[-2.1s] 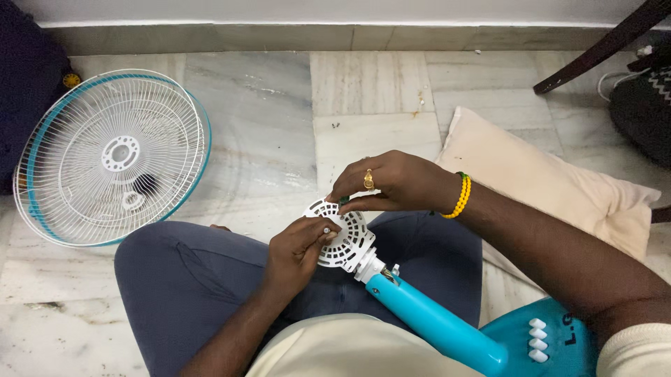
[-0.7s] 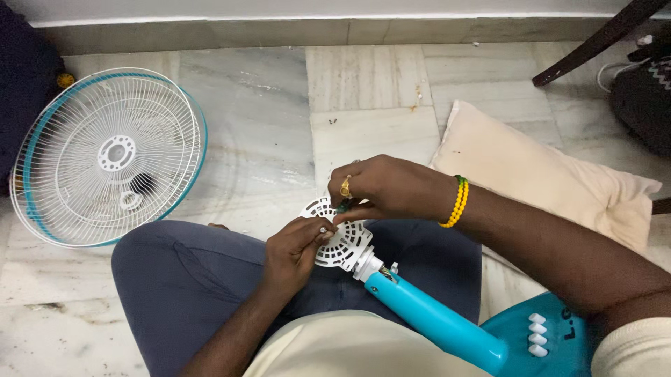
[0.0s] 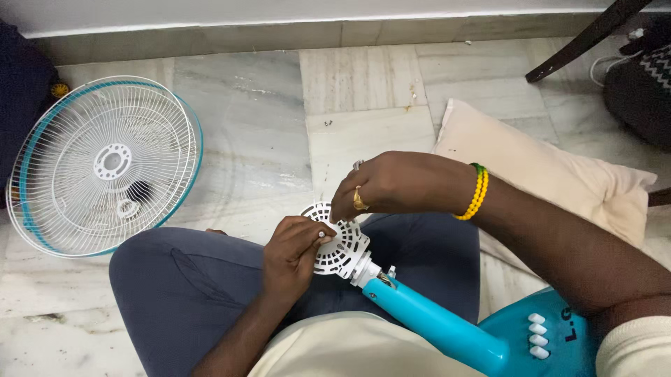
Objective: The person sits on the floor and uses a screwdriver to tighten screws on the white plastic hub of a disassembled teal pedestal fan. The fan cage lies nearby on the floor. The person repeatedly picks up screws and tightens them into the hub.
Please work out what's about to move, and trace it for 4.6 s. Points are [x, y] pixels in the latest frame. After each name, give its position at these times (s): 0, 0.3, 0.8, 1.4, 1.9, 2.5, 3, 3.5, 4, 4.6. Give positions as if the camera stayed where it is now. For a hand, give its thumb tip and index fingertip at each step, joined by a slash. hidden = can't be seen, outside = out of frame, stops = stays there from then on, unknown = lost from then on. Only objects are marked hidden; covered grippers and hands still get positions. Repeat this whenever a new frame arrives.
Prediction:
right hand: [357, 217]/[336, 216] [334, 227]/[335, 207] [341, 234]/[329, 221] [346, 233]/[322, 226] [345, 222]/[332, 212] [346, 214]/[347, 207] [354, 221]/[363, 219] [353, 218]/[362, 215] [353, 207]/[353, 205] [354, 224]/[364, 224]

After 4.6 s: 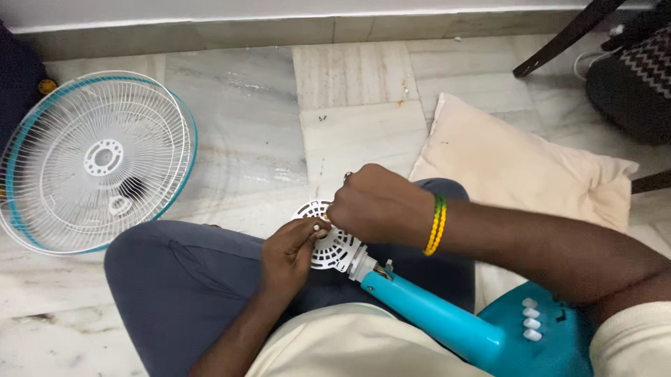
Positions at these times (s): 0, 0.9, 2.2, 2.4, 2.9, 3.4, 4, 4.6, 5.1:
teal fan body with white motor hub: [431, 314] [438, 306] [440, 315] [437, 312] [427, 296] stops
green-handled screwdriver: hidden hidden [350, 181] [345, 114] [338, 109] [341, 113] [334, 121] [343, 118] [341, 128]
left hand: [314, 234]/[325, 222] [317, 240]/[326, 230] [322, 247]/[330, 237] [325, 239]/[331, 229] [321, 231]/[331, 223] [288, 134]/[282, 133] [319, 149]/[306, 141] [307, 157]/[301, 157] [303, 145]/[303, 144]
right hand: [350, 218]/[360, 217] [355, 209]/[360, 206] [347, 172]/[355, 192] [350, 119]/[352, 125] [340, 114]/[344, 114] [338, 120]/[339, 117] [331, 128]/[335, 126] [339, 124]/[343, 123] [344, 127]/[344, 128]

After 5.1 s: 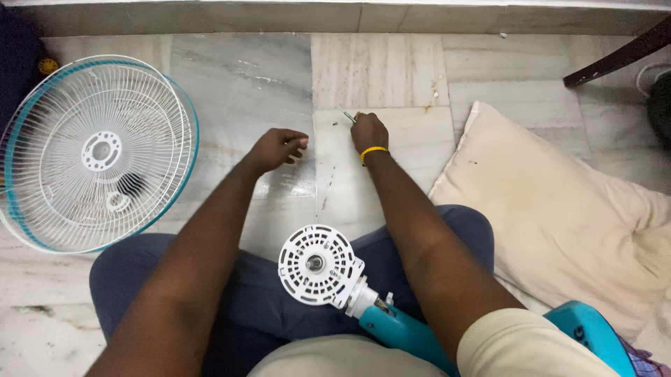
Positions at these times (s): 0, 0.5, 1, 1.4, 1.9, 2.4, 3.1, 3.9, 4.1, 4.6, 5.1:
teal fan body with white motor hub: [414, 336] [414, 336] [433, 334] [436, 327] [433, 330] [453, 326] [447, 334] [454, 341] stops
green-handled screwdriver: [352, 119] [338, 123] [327, 133] [348, 104] [380, 136] [317, 229] [326, 224] [361, 204] [359, 206] [357, 230] [355, 234]
small metal screw: hidden hidden hidden [326, 118] [340, 146] hidden hidden hidden hidden hidden hidden
left hand: [306, 140]/[307, 137] [283, 209]/[298, 180] [325, 256]/[324, 228] [326, 221]/[340, 213] [333, 241]/[355, 198] [334, 228]/[344, 191] [309, 220]/[318, 208] [325, 249]/[328, 239] [331, 259]/[334, 249] [328, 257]/[331, 249] [324, 264]/[330, 254]
right hand: [356, 119]/[356, 120] [332, 135]/[334, 133] [319, 147]/[322, 141] [328, 122]/[327, 116] [342, 156]/[343, 145] [319, 245]/[308, 238] [325, 236]/[317, 226] [352, 241]/[336, 213] [350, 248]/[342, 228] [356, 241]/[344, 229] [358, 243]/[344, 230]

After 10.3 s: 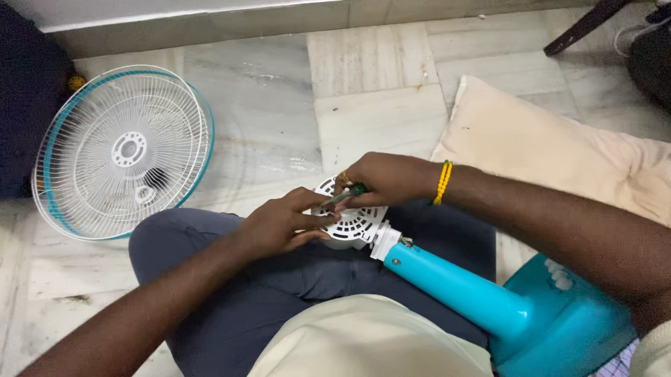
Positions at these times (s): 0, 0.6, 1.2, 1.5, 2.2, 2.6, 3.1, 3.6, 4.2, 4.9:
green-handled screwdriver: [349, 193] [343, 184] [332, 186] [335, 176] [332, 189] [330, 189] [332, 202] stops
left hand: [323, 243]/[335, 221] [320, 237]/[335, 219] [325, 230]/[334, 194] [325, 231]/[336, 191] [325, 231]/[336, 191] [325, 231]/[335, 190] [326, 231]/[335, 190] [325, 232]/[334, 191] [325, 231]/[335, 192] [325, 232]/[334, 199]
right hand: [342, 211]/[334, 198] [352, 197]/[341, 187] [346, 193]/[331, 183] [339, 196]/[325, 171] [336, 204]/[326, 186] [335, 206]/[325, 188] [333, 200]/[304, 186] [336, 194]/[313, 189] [332, 196]/[312, 189] [337, 195]/[315, 193]

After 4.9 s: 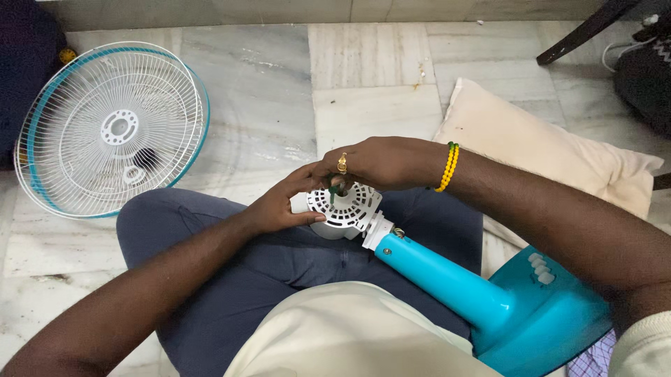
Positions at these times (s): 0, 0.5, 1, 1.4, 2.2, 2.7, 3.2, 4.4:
left hand: [321, 224]/[332, 191] [322, 222]/[332, 188] [321, 224]/[334, 185] [321, 223]/[334, 183] [321, 226]/[334, 186] [322, 228]/[335, 188] [321, 230]/[336, 189] [331, 234]/[344, 178]
right hand: [338, 184]/[316, 181] [338, 183]/[316, 181] [346, 189]/[328, 187] [337, 210]/[334, 191] [340, 200]/[352, 182] [337, 195]/[331, 180] [333, 203]/[349, 184] [347, 195]/[350, 184]

